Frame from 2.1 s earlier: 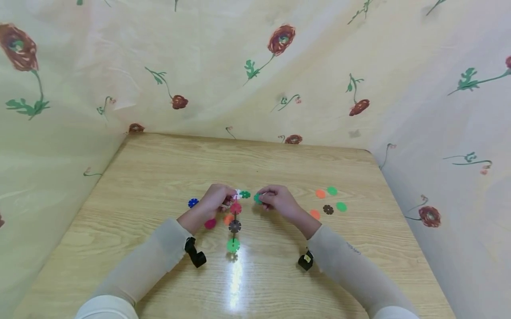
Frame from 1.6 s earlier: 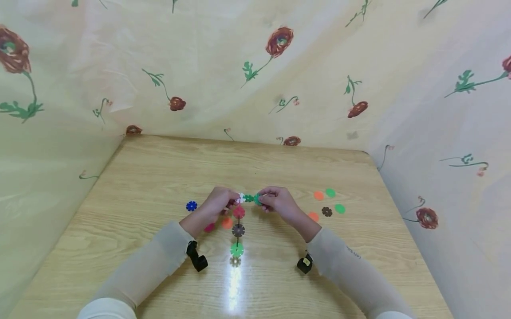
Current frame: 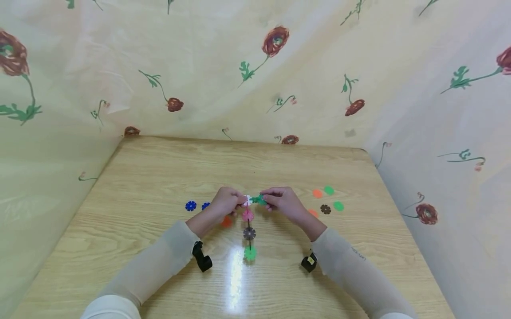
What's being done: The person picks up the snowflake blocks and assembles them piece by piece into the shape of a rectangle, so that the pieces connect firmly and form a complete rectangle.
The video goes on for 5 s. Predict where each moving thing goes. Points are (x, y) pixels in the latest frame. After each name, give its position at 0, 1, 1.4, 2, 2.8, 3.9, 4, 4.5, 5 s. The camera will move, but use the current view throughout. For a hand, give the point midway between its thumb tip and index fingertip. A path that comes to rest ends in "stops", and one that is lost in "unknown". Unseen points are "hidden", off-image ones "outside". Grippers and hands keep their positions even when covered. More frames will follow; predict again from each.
multicolored snowflake block assembly: (249, 224) (246, 220) (246, 220) (246, 221) (245, 222) (247, 224) (247, 224) (252, 223) (265, 228)
orange snowflake block: (313, 214) (309, 212) (287, 202) (273, 195) (269, 197) (269, 200) (270, 200) (270, 194) (269, 195)
left hand: (255, 201) (251, 198) (251, 198) (253, 198) (252, 199) (255, 200) (255, 200) (256, 201) (258, 214)
right hand: (271, 195) (317, 212) (296, 202) (282, 198) (277, 200) (276, 203) (277, 202) (278, 198) (278, 196)

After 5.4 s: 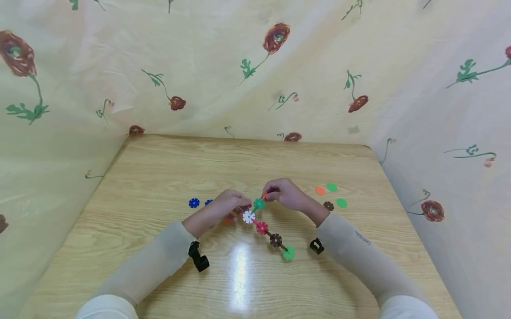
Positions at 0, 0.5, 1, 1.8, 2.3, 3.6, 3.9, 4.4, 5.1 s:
teal snowflake block: (259, 204) (258, 212) (253, 213) (252, 213) (252, 212) (253, 212) (253, 212) stops
orange snowflake block: (263, 197) (262, 202) (252, 205) (251, 204) (252, 203) stops
orange snowflake block: (320, 191) (320, 191) (320, 191) (267, 190) (252, 192) stops
right hand: (272, 198) (272, 199) (329, 186) (275, 188) (261, 191) stops

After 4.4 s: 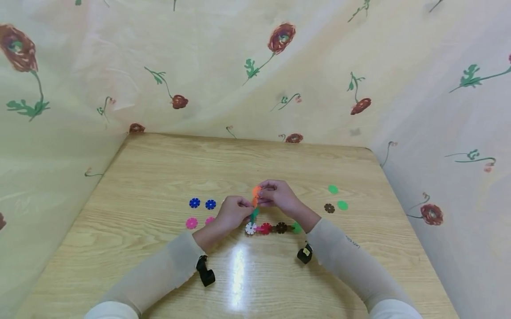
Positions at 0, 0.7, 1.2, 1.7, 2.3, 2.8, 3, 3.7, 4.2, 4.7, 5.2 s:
multicolored snowflake block assembly: (270, 229) (272, 225) (273, 225) (272, 226) (270, 224) (270, 225) (272, 222) (273, 221) (272, 222) (276, 219) (275, 219)
orange snowflake block: (256, 192) (255, 192) (255, 194) (249, 197) (245, 200) (247, 200) (247, 198) stops
brown snowflake block: (329, 208) (329, 208) (329, 208) (330, 207) (292, 188) (260, 190) (257, 192) stops
left hand: (263, 209) (263, 206) (262, 210) (258, 212) (248, 204) (252, 198) (253, 196) stops
right hand: (266, 190) (264, 190) (285, 189) (341, 207) (302, 193) (267, 191) (266, 194) (264, 196) (264, 197) (308, 188) (350, 206)

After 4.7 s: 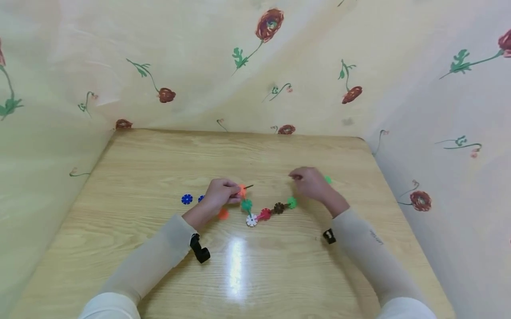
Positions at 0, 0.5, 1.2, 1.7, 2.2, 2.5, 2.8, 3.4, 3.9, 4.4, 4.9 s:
multicolored snowflake block assembly: (269, 213) (268, 212) (269, 212) (268, 212) (270, 212) (269, 212) (268, 213) (267, 214) (265, 218) (264, 227) (264, 225)
light green snowflake block: (335, 195) (335, 194) (321, 193) (271, 180) (260, 181) (259, 182) (258, 183) (258, 184) (257, 187) (261, 194) (262, 192)
light green snowflake block: (328, 180) (328, 180) (328, 180) (328, 180) (328, 180) (328, 180) (328, 180) (328, 180) (321, 182) (314, 185) (274, 192)
right hand: (301, 180) (343, 197) (329, 189) (280, 177) (268, 179) (266, 180) (266, 181) (267, 181) (326, 172) (321, 182) (281, 195)

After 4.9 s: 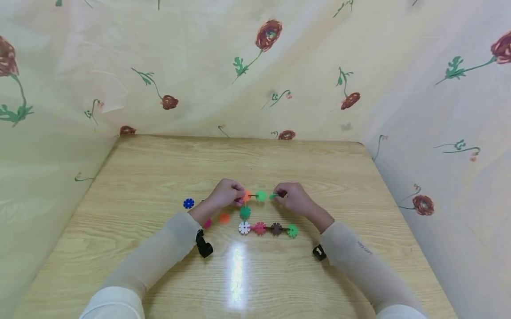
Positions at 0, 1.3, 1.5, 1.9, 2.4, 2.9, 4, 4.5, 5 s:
left hand: (253, 194) (253, 196) (252, 196) (254, 196) (254, 196) (252, 197) (242, 199) unknown
right hand: (281, 198) (276, 200) (276, 201) (276, 202) (276, 201) (276, 198) (234, 182) (226, 195) (224, 194)

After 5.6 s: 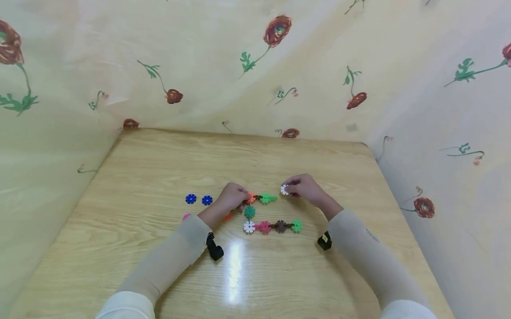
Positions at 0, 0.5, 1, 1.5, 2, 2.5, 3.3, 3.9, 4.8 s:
white snowflake block: (285, 190) (283, 195) (280, 196) stops
orange snowflake block: (228, 216) (228, 216) (228, 216) (228, 216) (228, 216) (228, 216) (228, 217) (228, 218) (291, 197)

